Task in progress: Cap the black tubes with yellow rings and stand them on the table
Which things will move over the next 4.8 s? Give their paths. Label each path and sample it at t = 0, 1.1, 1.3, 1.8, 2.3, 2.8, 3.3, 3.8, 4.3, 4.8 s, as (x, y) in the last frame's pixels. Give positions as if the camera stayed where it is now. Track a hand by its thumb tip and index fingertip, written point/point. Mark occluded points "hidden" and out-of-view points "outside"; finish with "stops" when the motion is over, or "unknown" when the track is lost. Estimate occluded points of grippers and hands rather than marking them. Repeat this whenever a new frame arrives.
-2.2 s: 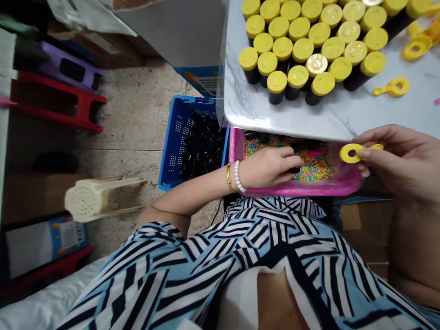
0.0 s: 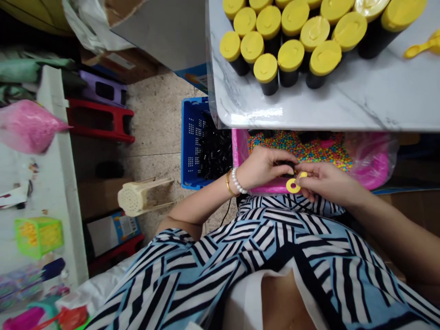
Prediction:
black tube: (289, 168) (298, 162) (334, 111) (329, 113) (328, 111) (334, 114) (334, 122) (330, 108) (300, 119) (268, 132)
yellow ring cap: (294, 185) (324, 167) (379, 110) (342, 109) (343, 103) (347, 102) (341, 111) (340, 94) (342, 107) (274, 119)
left hand: (296, 169)/(299, 163) (299, 166)/(308, 151) (335, 126)/(342, 106) (341, 120)/(336, 93) (335, 120)/(346, 88) (348, 94)/(363, 85) (353, 75)/(355, 100) (350, 110)/(344, 86) (343, 119)/(343, 101) (287, 138)/(284, 106)
right hand: (295, 184)/(292, 180) (325, 168)/(329, 151) (384, 114)/(403, 95) (351, 95)/(353, 85) (353, 87)/(363, 93) (350, 83)/(366, 90) (346, 85)/(357, 90) (380, 79)/(363, 95) (330, 102)/(356, 99) (381, 85)/(375, 102)

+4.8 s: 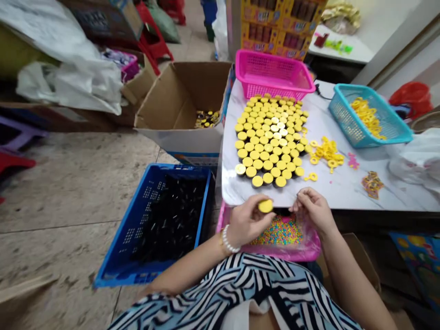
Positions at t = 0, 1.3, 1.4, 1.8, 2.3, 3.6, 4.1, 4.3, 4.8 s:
black tube: (261, 211) (236, 156) stops
yellow ring cap: (265, 205) (234, 149) stops
black tube: hidden hidden (255, 209) (259, 227) (263, 229) (293, 197) (297, 201) stops
yellow ring cap: (313, 177) (315, 181) (315, 182) (316, 181) (318, 182) (299, 196) stops
left hand: (271, 214)/(268, 198) (251, 205)/(249, 198) (253, 212)/(254, 204) (257, 225)/(262, 220) (263, 231)/(266, 228) (297, 200)/(295, 190) (300, 192)/(305, 197) (301, 197)/(300, 191) (302, 200)/(299, 197)
right hand: (301, 193)/(301, 196) (309, 182)/(312, 174) (309, 182)/(311, 174) (309, 182)/(312, 174) (310, 182)/(313, 175) (300, 191)/(307, 191) (300, 191)/(306, 191) (301, 191)/(305, 188) (301, 195)/(305, 191)

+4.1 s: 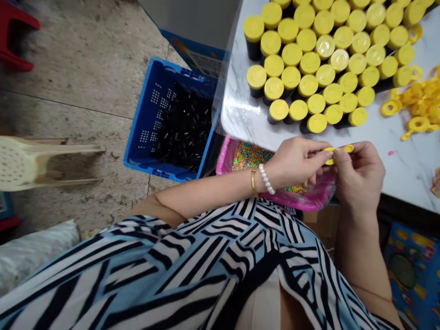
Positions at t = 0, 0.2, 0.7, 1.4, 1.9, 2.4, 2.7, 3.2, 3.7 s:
black tube: (322, 161) (320, 157) (322, 159) (236, 128) (262, 112) stops
yellow ring cap: (329, 155) (328, 155) (329, 155) (243, 124) (263, 102) stops
black tube: hidden hidden hidden hidden hidden (273, 176) (272, 176) (281, 181) (293, 187)
left hand: (335, 151)/(337, 160) (332, 157)/(334, 149) (331, 162)/(328, 157) (254, 135)/(244, 120) (276, 173)/(273, 167) (273, 170)/(281, 159) (269, 176)/(278, 179) (279, 183)/(282, 183) (285, 194)/(294, 192)
right hand: (336, 149)/(344, 151) (337, 149)/(343, 148) (334, 155)/(342, 152) (347, 168)/(348, 170) (300, 178)/(300, 177) (312, 185)/(311, 181) (311, 184)/(310, 179) (319, 187)/(317, 181) (334, 186)/(334, 178)

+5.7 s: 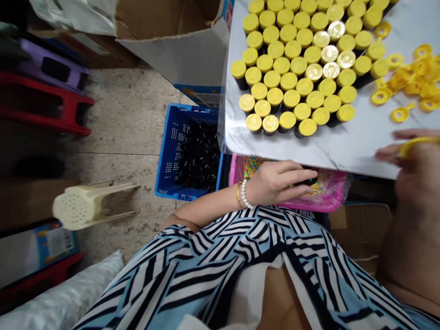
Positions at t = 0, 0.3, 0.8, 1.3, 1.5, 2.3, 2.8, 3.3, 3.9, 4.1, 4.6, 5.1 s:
black tube: (308, 181) (291, 188) (285, 188) (291, 189) (295, 187) (321, 159) (321, 157) (324, 159) (324, 163) (319, 159) (322, 154) (328, 162)
yellow ring cap: hidden (323, 187) (295, 200) (300, 197) (301, 197) (342, 182) (335, 154) (332, 155) (331, 159) (327, 156) (332, 153) (334, 157)
left hand: (310, 190)/(313, 173) (299, 200)/(299, 187) (293, 194)/(292, 186) (292, 199)/(298, 187) (296, 197)/(300, 182) (320, 172)/(324, 158) (327, 163)/(327, 150) (324, 160)/(333, 147) (333, 164)/(339, 149) (333, 160)/(336, 149) (335, 152)/(334, 151) (335, 149)/(339, 152)

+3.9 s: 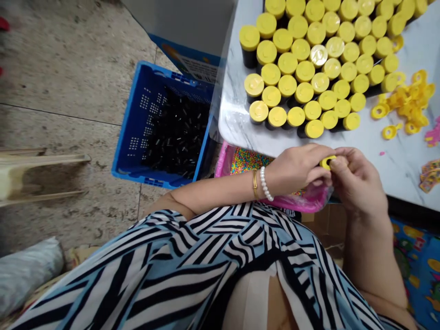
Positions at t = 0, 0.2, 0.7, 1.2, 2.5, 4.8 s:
black tube: (322, 165) (317, 161) (321, 156) (325, 165) hidden hidden
yellow ring cap: (329, 162) (325, 159) (330, 156) (332, 161) (359, 150) hidden
left hand: (330, 168)/(339, 153) (331, 164)/(335, 153) (334, 156)/(334, 155) (336, 154)/(337, 156) (347, 161)/(344, 161) (281, 183)/(287, 182)
right hand: (330, 156)/(333, 150) (330, 155)/(337, 150) (349, 157)/(336, 148) (346, 157)/(339, 154) (389, 126)/(395, 123) unknown

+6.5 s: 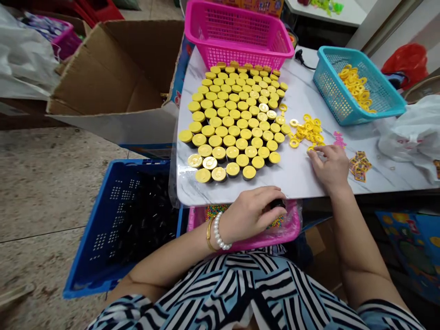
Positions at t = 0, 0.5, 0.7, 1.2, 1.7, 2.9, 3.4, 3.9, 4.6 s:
black tube: (277, 204) (273, 189) (271, 184) (271, 189) hidden hidden (294, 155) (292, 151) (292, 151)
yellow ring cap: (313, 149) (310, 151) (315, 154) (274, 185) (270, 180) (274, 188) (301, 149) (296, 144) (296, 144)
left hand: (285, 210)/(289, 200) (277, 184)/(282, 178) (283, 193)/(282, 177) (282, 191)/(278, 178) (276, 186)/(281, 185) (284, 190)/(281, 184) (257, 228)/(258, 226) (268, 191)/(267, 185) (249, 220)/(256, 216)
right hand: (312, 152)/(316, 151) (314, 156)/(312, 148) (311, 157)/(314, 154) (274, 180)/(285, 182) (278, 182)/(284, 181) (274, 182)/(281, 177) (296, 154)/(305, 146) (301, 155)/(305, 148) (300, 160)/(297, 153)

